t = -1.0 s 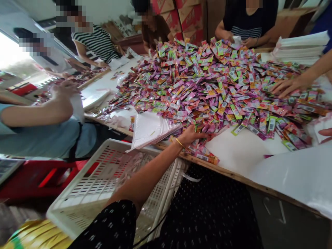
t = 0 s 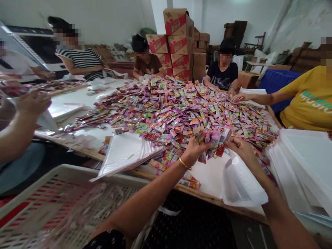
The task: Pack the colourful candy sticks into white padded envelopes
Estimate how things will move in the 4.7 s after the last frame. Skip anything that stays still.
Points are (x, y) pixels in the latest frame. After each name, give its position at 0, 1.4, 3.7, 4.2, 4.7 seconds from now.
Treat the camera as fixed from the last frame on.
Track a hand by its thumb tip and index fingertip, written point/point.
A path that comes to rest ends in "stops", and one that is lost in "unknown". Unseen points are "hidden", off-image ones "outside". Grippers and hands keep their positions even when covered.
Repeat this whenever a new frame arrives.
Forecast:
white padded envelope: (241, 181) (223, 175) (236, 169) (214, 179) (231, 182)
bunch of colourful candy sticks: (214, 140) (237, 155) hidden hidden hidden
left hand: (218, 144)/(213, 137) (234, 163)/(236, 155) unknown
right hand: (224, 141)/(224, 145) (247, 145)/(242, 150) (201, 151)/(203, 155) (226, 218)/(234, 218) (236, 218)/(242, 218)

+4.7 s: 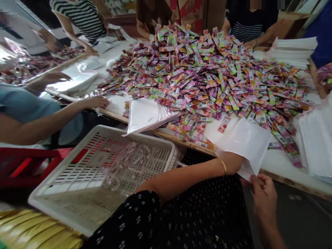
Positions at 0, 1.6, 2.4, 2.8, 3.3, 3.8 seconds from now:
white padded envelope: (247, 145) (253, 147) (250, 155) (257, 164) (255, 162) (260, 154)
right hand: (250, 173)/(255, 174) (238, 169)/(231, 178) (247, 187)/(243, 195) (283, 205)/(278, 209) (269, 185)/(256, 175) (272, 181)/(267, 177)

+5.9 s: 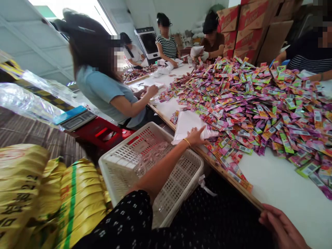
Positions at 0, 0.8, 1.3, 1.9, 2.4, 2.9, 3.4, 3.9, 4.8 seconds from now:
stack of white padded envelopes: (191, 129) (176, 91) (218, 186) outside outside outside outside stops
bunch of colourful candy sticks: hidden hidden hidden hidden hidden (239, 175) (257, 161) (261, 159) (280, 177)
left hand: (209, 143)/(204, 127) (171, 107)/(175, 98) (232, 183)/(248, 203) (283, 172)/(285, 179) outside/(319, 200) (233, 173)/(238, 169) (249, 167)/(246, 164) (244, 146)/(236, 145) (267, 175)/(267, 175)
right hand: (268, 212)/(262, 206) (216, 143)/(211, 148) unknown

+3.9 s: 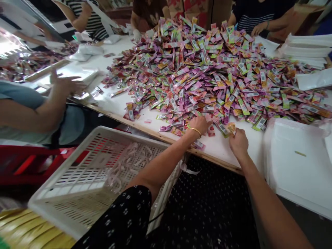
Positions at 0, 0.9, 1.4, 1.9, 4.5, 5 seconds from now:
white padded envelope with small sticker: (301, 158) (301, 158) (301, 158) (301, 158) (273, 154) (217, 172)
bunch of colourful candy sticks: (227, 129) (243, 139) (233, 143) (244, 146) (233, 126) (211, 123)
left hand: (212, 122)/(205, 123) (233, 141)/(233, 142) (212, 137)/(210, 133) (240, 147)/(232, 141) (241, 122)/(243, 124) (212, 128)/(209, 120)
right hand: (228, 134)/(229, 131) (232, 134)/(232, 137) (226, 137)/(226, 137) (243, 139)/(239, 137) (257, 131)/(262, 132) (203, 145)/(203, 146)

